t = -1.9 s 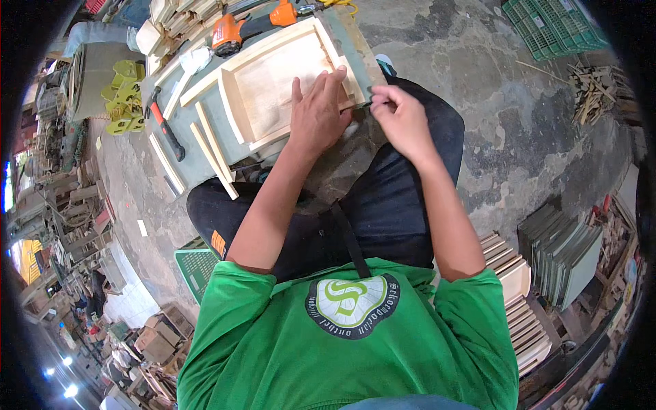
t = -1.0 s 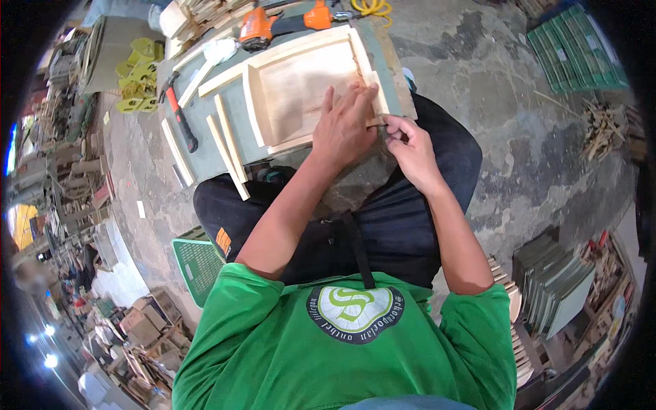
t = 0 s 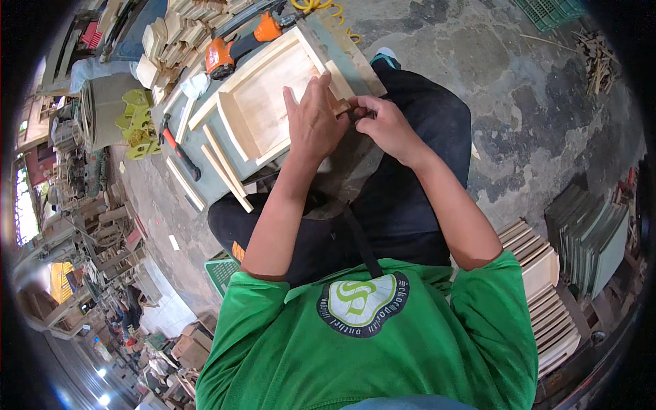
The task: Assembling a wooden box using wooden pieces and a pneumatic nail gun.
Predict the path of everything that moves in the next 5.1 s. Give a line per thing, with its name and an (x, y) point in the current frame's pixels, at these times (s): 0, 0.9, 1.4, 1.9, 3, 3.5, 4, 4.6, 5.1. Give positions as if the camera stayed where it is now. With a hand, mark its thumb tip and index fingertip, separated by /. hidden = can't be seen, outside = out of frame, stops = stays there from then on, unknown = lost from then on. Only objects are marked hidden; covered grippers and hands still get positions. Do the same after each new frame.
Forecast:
orange pneumatic nail gun: (240, 45) (240, 45) (239, 42) (333, 9) (400, 135) (400, 135) (402, 136) (402, 138) (396, 97)
left hand: (342, 116)/(327, 75) (346, 114)/(335, 75) (356, 111)/(346, 79) (350, 114)/(338, 75) (346, 104)/(329, 66) (344, 101)/(328, 65) (347, 103)/(329, 64) (347, 104)/(331, 66) (352, 99)/(336, 69)
right hand: (358, 124)/(347, 105) (340, 12)/(333, 6) (259, 51)/(235, 38) (368, 23)/outside (413, 139)/(397, 124) (413, 139)/(400, 127) (412, 141)/(402, 128) (413, 141)/(406, 131) (422, 117)/(393, 80)

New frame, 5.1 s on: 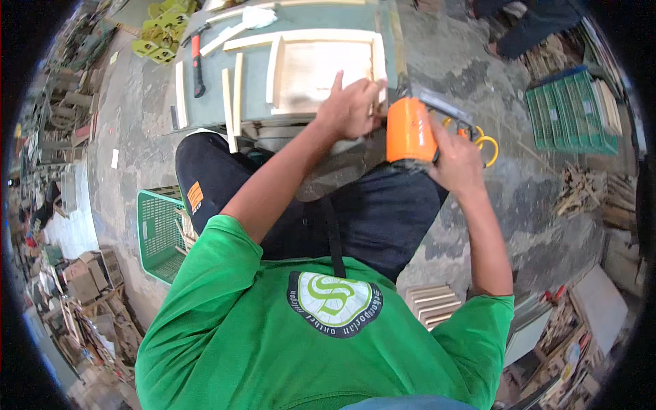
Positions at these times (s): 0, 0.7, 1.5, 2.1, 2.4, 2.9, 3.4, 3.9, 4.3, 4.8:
orange pneumatic nail gun: (423, 128) (334, 12) (341, 15) stops
left hand: (377, 112)/(381, 82) (293, 133)/(281, 118) (294, 123)/(290, 115) stops
right hand: (427, 154)/(426, 116) (335, 28)/(332, 5) (296, 98)/(302, 102) (292, 98)/(296, 98) (296, 134)/(288, 112) (296, 121)/(293, 104) (291, 100)/(299, 105) stops

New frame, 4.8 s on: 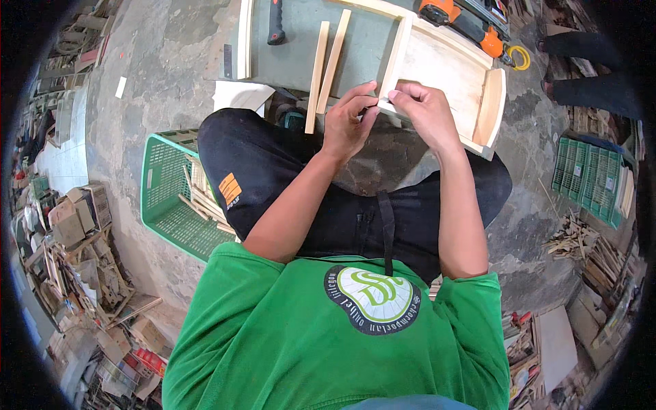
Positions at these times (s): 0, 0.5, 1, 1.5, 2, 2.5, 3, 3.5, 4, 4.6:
orange pneumatic nail gun: (464, 20) (464, 20) (464, 20) (464, 20) (464, 20) (464, 20) (452, 10) (524, 56) (404, 177) (391, 156)
left hand: (377, 110)/(376, 102) (375, 109)/(378, 100) (374, 110)/(378, 99) (374, 109)/(374, 102) (372, 108)/(375, 79) (373, 109)/(393, 74) (372, 110)/(391, 73) (371, 111)/(389, 76) (371, 102)/(388, 68) (371, 99)/(390, 68)
right hand: (391, 94)/(389, 93) (393, 94)/(389, 95) (393, 95)/(391, 96) (392, 95)/(391, 96) (390, 96)/(389, 95) (392, 95)/(389, 94) (458, 29)/outside (530, 81)/(536, 56) (407, 203)/(409, 165) (398, 172)/(395, 147)

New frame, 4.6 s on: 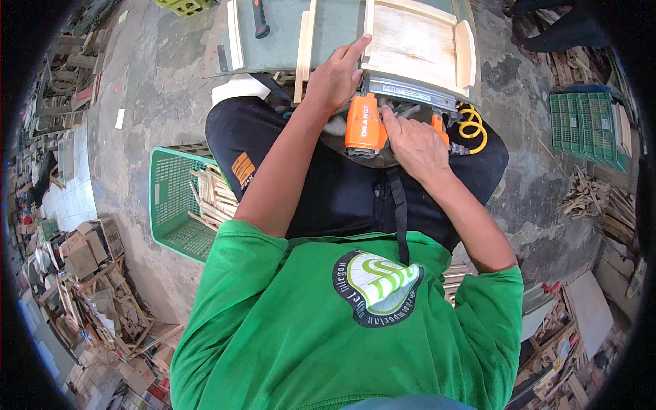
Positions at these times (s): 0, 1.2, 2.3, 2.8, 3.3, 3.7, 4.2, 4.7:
orange pneumatic nail gun: (387, 119) (388, 120) (435, 136) outside outside outside stops
shallow wooden box: (417, 44) (415, 42) (414, 44) (413, 43) (420, 42) (409, 50) (384, 62) (407, 52)
left hand: (358, 71)/(368, 38) (357, 72)/(366, 38) (358, 71)/(365, 37) (356, 83)/(355, 45) (399, 26)/(390, 23) (403, 11)/(402, 10) (337, 59)/(325, 64) (406, 95)/(403, 99)
right hand: (398, 131)/(389, 108) (396, 133)/(387, 111) (442, 157)/(435, 122) (441, 5)/outside outside (404, 94)/(409, 84) (433, 75)/(440, 62) (418, 19)/(414, 21)

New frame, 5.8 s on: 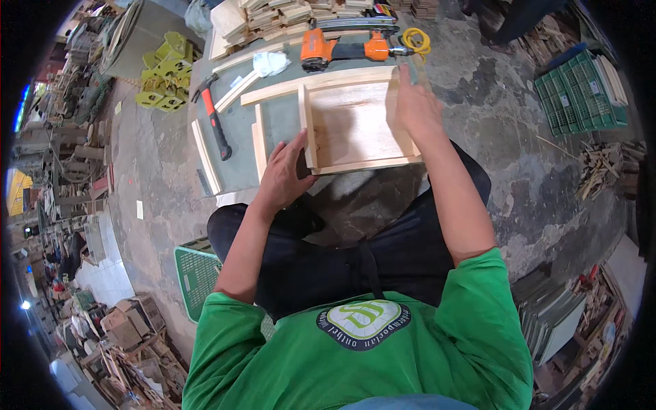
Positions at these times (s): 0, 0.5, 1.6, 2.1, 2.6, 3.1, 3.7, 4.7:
left hand: (313, 178)/(303, 128) (313, 179)/(305, 130) (294, 117)/(297, 115) (307, 115)/(302, 115) (327, 113)/(297, 92) (394, 166)/(396, 146) (397, 165)/(407, 123) (404, 167)/(411, 123)
right hand: (403, 99)/(406, 67) (354, 83)/(353, 85) (400, 132)/(410, 114) (347, 88)/(346, 86) (394, 82)/(397, 72) (425, 160)/(425, 153) (412, 172)/(411, 158) (428, 168)/(421, 147)

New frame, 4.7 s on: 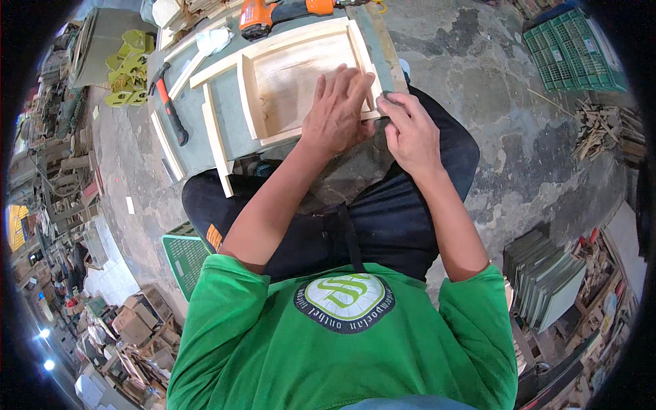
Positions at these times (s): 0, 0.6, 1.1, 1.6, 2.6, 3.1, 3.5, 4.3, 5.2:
orange pneumatic nail gun: (284, 11) (284, 11) (278, 9) outside (412, 156) (412, 156) (413, 156) (412, 157) outside
left hand: (367, 123)/(368, 74) (368, 121)/(370, 75) (369, 127)/(370, 81) (367, 124)/(367, 78) (365, 111)/(364, 67) (365, 112)/(364, 68) (365, 111)/(365, 67) (365, 111)/(365, 68) (364, 138)/(357, 135)
right hand: (393, 122)/(381, 99) (390, 134)/(382, 111) (293, 12)/outside (357, 19)/outside (426, 167)/(407, 149) (425, 167)/(409, 150) (426, 167)/(410, 151) (425, 167)/(408, 152) (344, 20)/outside

